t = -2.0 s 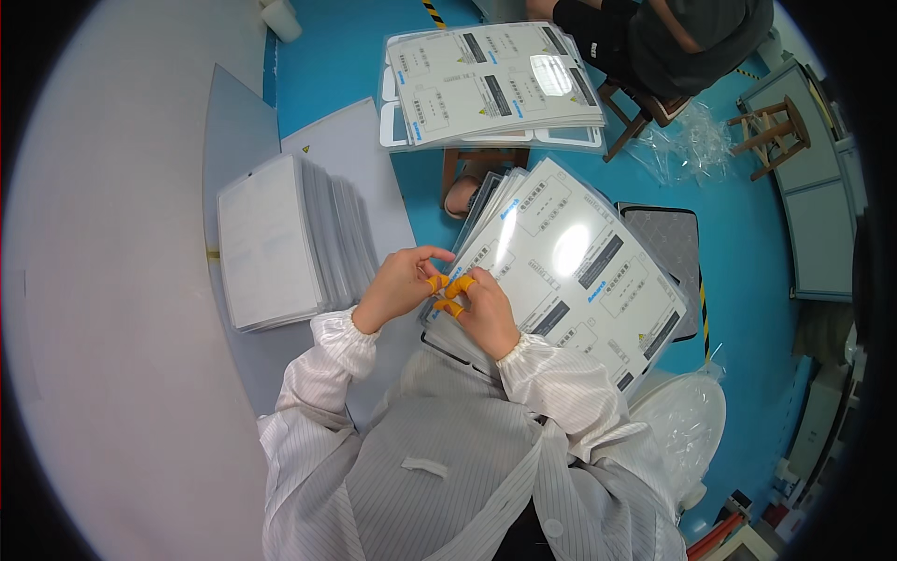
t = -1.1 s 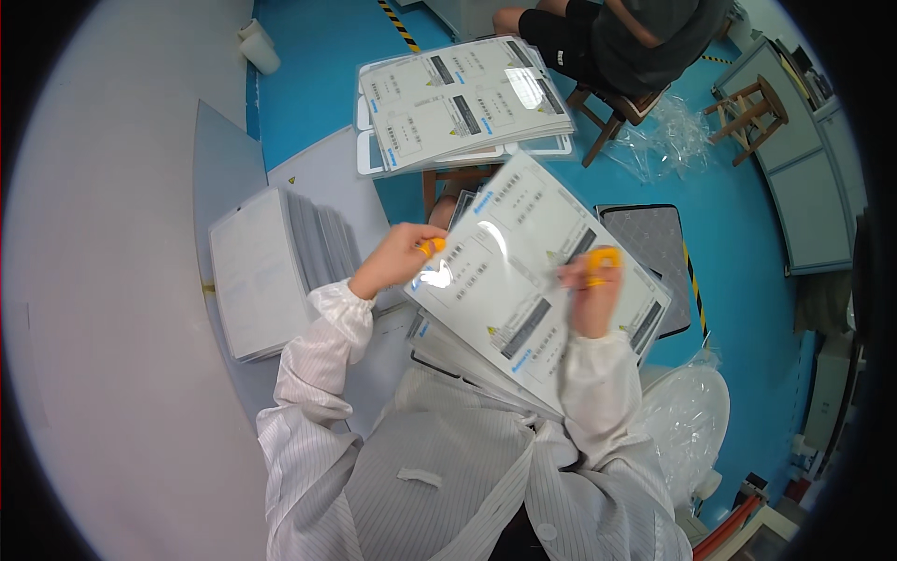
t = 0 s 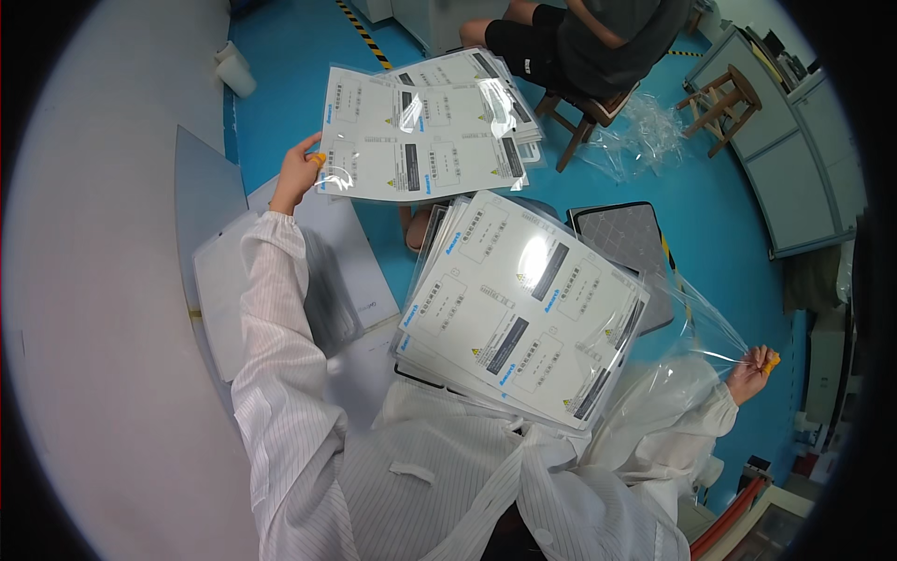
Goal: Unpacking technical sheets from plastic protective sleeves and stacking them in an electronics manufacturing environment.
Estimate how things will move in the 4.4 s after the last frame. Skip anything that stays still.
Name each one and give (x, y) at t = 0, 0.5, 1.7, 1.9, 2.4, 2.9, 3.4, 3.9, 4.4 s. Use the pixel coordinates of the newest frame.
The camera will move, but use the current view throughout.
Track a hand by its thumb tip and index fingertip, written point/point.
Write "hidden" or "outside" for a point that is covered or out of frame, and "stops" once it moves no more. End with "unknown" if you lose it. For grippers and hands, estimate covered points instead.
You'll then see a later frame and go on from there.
white printed label sheet: (421, 135) (433, 86) (420, 117) (420, 117) (420, 117) (420, 117) hidden hidden hidden
white printed label sheet: (527, 307) (527, 307) (526, 284) (522, 286) (520, 286) (518, 286) (520, 281) (452, 96) (434, 111)
bunch of clear plastic film: (687, 339) (693, 330) (545, 325) (552, 317) (544, 330) (544, 316) (545, 297) (726, 302) (704, 329)
left hand: (321, 158)/(323, 139) (346, 145)/(339, 126) (398, 305)/(403, 299) (397, 307)/(403, 303) (398, 305)/(405, 301) (395, 318)/(406, 301) (425, 269)/(436, 254) (351, 145)/(354, 133) (342, 157)/(338, 148)
right hand: (774, 357)/(769, 359) (785, 356)/(778, 361) (408, 328)/(423, 310) (411, 319)/(431, 300) (417, 319)/(428, 305) (526, 259)/(521, 256) (550, 254)/(541, 261) (775, 365)/(771, 373) (791, 374)/(782, 383)

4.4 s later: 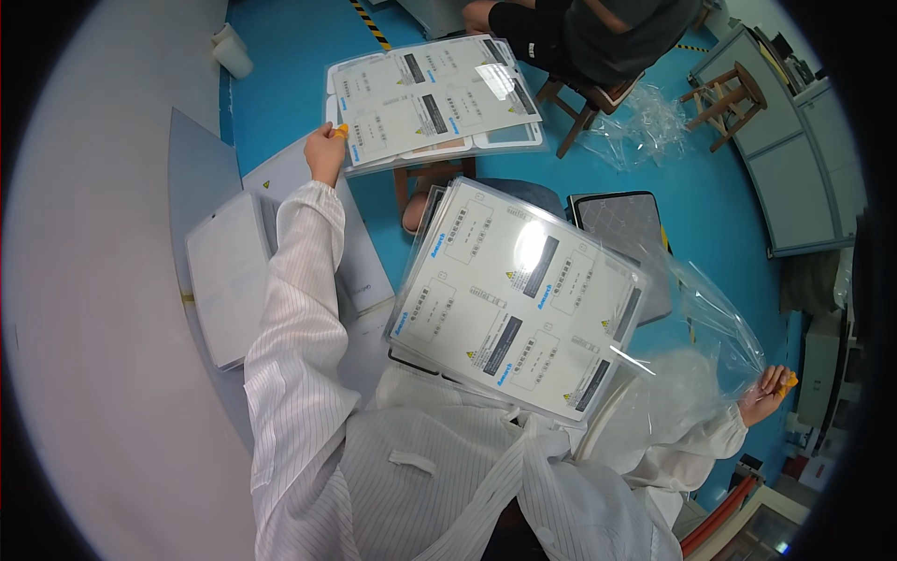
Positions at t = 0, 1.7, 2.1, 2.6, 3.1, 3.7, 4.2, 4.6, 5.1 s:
white printed label sheet: (521, 304) (529, 288) (524, 302) (515, 287) (515, 291) (507, 289) (511, 278) (523, 273) (530, 270)
stack of printed label sheets: (514, 310) (520, 292) (513, 308) (505, 302) (507, 302) (509, 299) (513, 290) stops
bunch of clear plastic film: (704, 323) (676, 300) (662, 309) (641, 310) (624, 311) (582, 319) (562, 279) (548, 271) (556, 266)
left hand: (336, 137)/(332, 128) (398, 308)/(401, 304) (394, 323)/(394, 332) (402, 313)/(407, 310) (397, 316)/(401, 318) (388, 306)/(395, 308) (388, 262)/(389, 244) (405, 274)/(409, 251) (398, 275)/(405, 247)
right hand: (790, 375)/(780, 384) (767, 316)/(765, 305) (754, 318)/(752, 307) (754, 305)/(753, 290) (730, 300)/(735, 280) (604, 291)/(608, 260) (449, 271)/(447, 260) (409, 295)/(424, 278) (429, 275)/(436, 264)

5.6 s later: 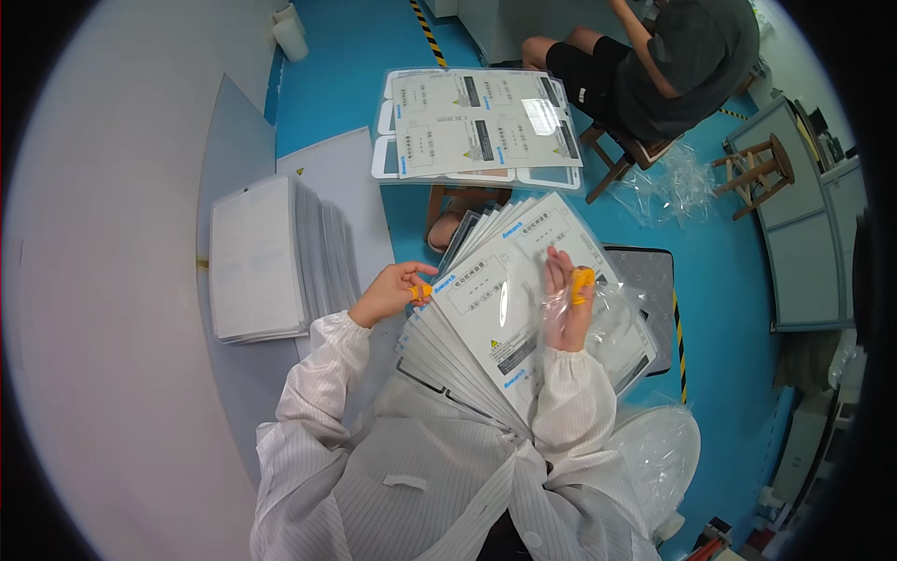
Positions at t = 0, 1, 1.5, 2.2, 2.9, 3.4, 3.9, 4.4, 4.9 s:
white printed label sheet: (547, 303) (515, 130) (494, 120) (489, 121) (489, 121) (489, 121) (489, 121) (489, 121) hidden
white printed label sheet: hidden (548, 325) (548, 325) (547, 311) (546, 311) (547, 311) (542, 307) (545, 307) (513, 119)
bunch of clear plastic film: (597, 317) (734, 367) (666, 370) (581, 340) (582, 341) (582, 342) (616, 335) (617, 333) (729, 351)
left hand: (419, 294)/(436, 273) (404, 135)/(408, 125) (399, 136)/(393, 124) (422, 292)/(437, 275) (421, 293)/(432, 267) (424, 285)/(432, 264) (430, 293)/(446, 279) (481, 260)/(498, 249) (394, 134)/(402, 122)
right hand: (589, 271)/(575, 264) (765, 452)/(759, 455) (772, 424)/(767, 405) (426, 325)/(450, 304) (439, 315)/(451, 307) (450, 315)/(458, 309) (604, 286)/(595, 280) (605, 294)/(595, 294) (766, 441)/(759, 439)

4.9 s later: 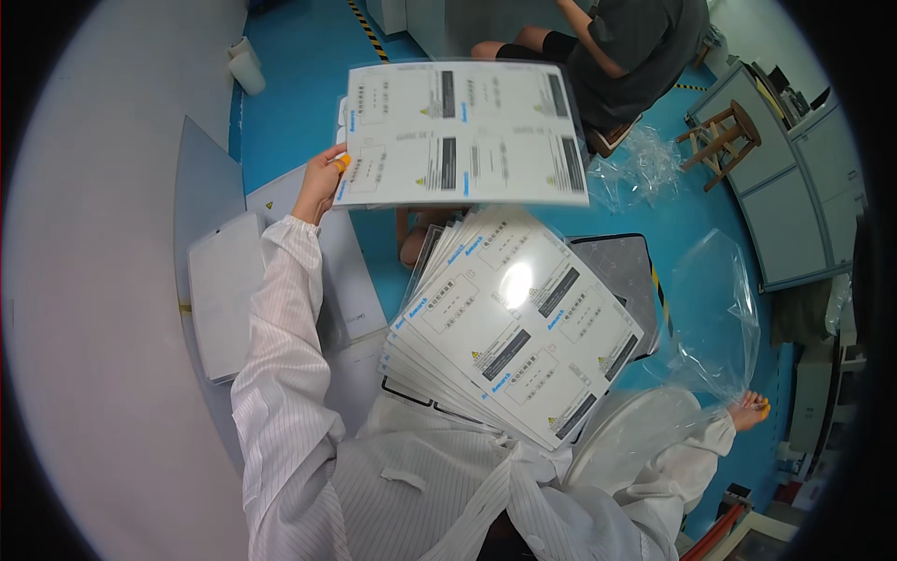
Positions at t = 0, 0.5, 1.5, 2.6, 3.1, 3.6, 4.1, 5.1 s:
white printed label sheet: (462, 129) (441, 134) (438, 135) (438, 135) (438, 135) (438, 135) (438, 135) hidden
white printed label sheet: (527, 327) (527, 327) (520, 307) (521, 309) (522, 309) (516, 309) (513, 300) (444, 135)
bunch of clear plastic film: (715, 320) (676, 369) (586, 317) (558, 323) (567, 320) (579, 325) (592, 317) (661, 373)
left hand: (349, 160)/(355, 148) (350, 160)/(346, 149) (395, 330)/(406, 304) (419, 303)/(425, 300) (415, 305)/(420, 302) (401, 318)/(416, 299) (429, 286)/(443, 262) (352, 168)/(349, 159)
right hand: (769, 401)/(761, 400) (779, 402)/(779, 373) (468, 312)/(465, 302) (416, 333)/(430, 319) (431, 323)/(441, 312) (477, 307)/(477, 301) (559, 281)/(544, 284) (764, 380)/(758, 372)

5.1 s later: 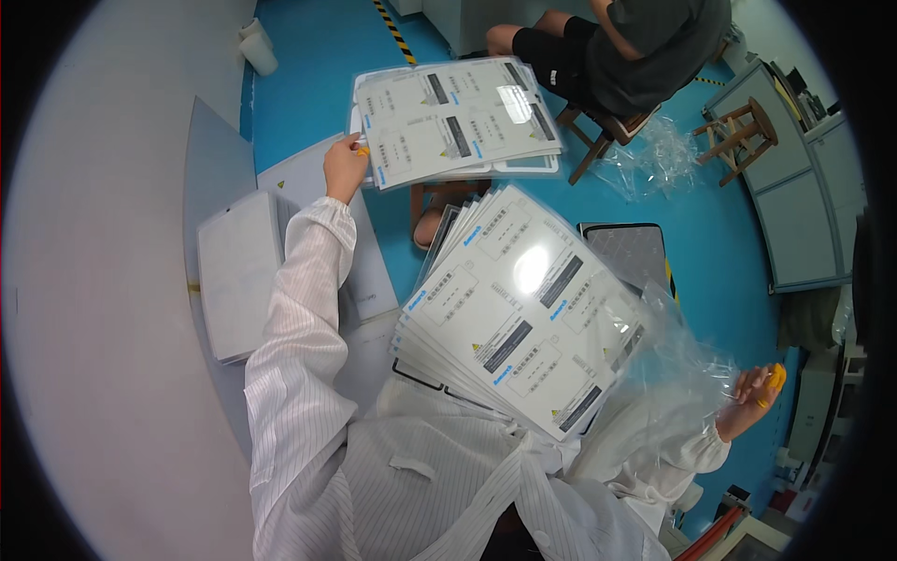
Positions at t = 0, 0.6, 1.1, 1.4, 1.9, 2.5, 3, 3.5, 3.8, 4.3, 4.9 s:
white printed label sheet: (530, 314) (521, 298) (523, 297) (526, 299) (523, 295) (485, 149) (454, 115) stops
white printed label sheet: hidden hidden hidden hidden hidden (526, 312) (526, 312) (526, 312) (526, 312) (520, 300) (520, 293)
bunch of clear plastic film: (673, 365) (602, 309) (590, 305) (574, 304) (591, 304) (705, 317) (705, 363) (645, 322) (591, 292) (548, 287) (554, 284)
left hand: (362, 148)/(359, 139) (397, 299)/(402, 293) (400, 304)/(409, 299) (398, 309)/(410, 297) (419, 276)/(440, 253) (364, 145)/(370, 133) (365, 143)/(364, 132) (351, 149)/(350, 139) (400, 277)/(410, 269) (412, 294)/(416, 288) (408, 293)/(411, 289)
right hand: (774, 379)/(768, 370) (455, 303)/(459, 289) (435, 301)/(452, 291) (416, 321)/(425, 307) (513, 283)/(511, 277) (764, 375)/(761, 375) (780, 395)/(773, 391) (564, 325)/(559, 312) (475, 287)/(475, 276) (411, 323)/(426, 308) (427, 304)/(442, 292)

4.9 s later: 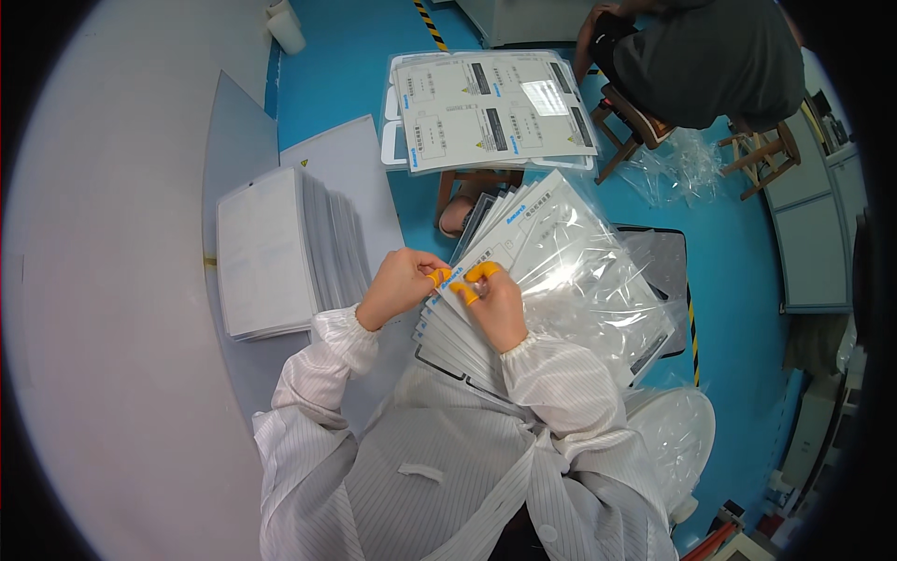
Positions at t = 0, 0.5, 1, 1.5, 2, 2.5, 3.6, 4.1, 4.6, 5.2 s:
white printed label sheet: (558, 288) (563, 287) (559, 283) (551, 270) (504, 95) (499, 103) stops
white printed label sheet: hidden hidden hidden hidden (551, 312) (551, 312) (556, 287) (558, 288) (552, 278) (542, 180)
bunch of clear plastic film: (587, 282) (588, 282) (615, 278) (654, 315) (730, 352) (658, 305) (564, 270) (570, 272) (597, 276) (711, 331)
left hand: (442, 277)/(445, 273) (438, 283)/(453, 273) (439, 264)/(455, 245) (460, 193)/(469, 183) (399, 114)/(402, 105) (423, 211)/(428, 203) (437, 279)/(444, 274) (436, 282)/(447, 274) (434, 241)/(450, 229) (422, 150)/(432, 139)
right hand: (459, 290)/(476, 279) (461, 294)/(467, 285) (614, 267)/(603, 257) (703, 297)/(692, 301) (776, 420)/(770, 420) (635, 344)/(636, 327) (446, 300)/(464, 286) (456, 294)/(460, 283) (593, 258)/(587, 248) (762, 375)/(755, 380)

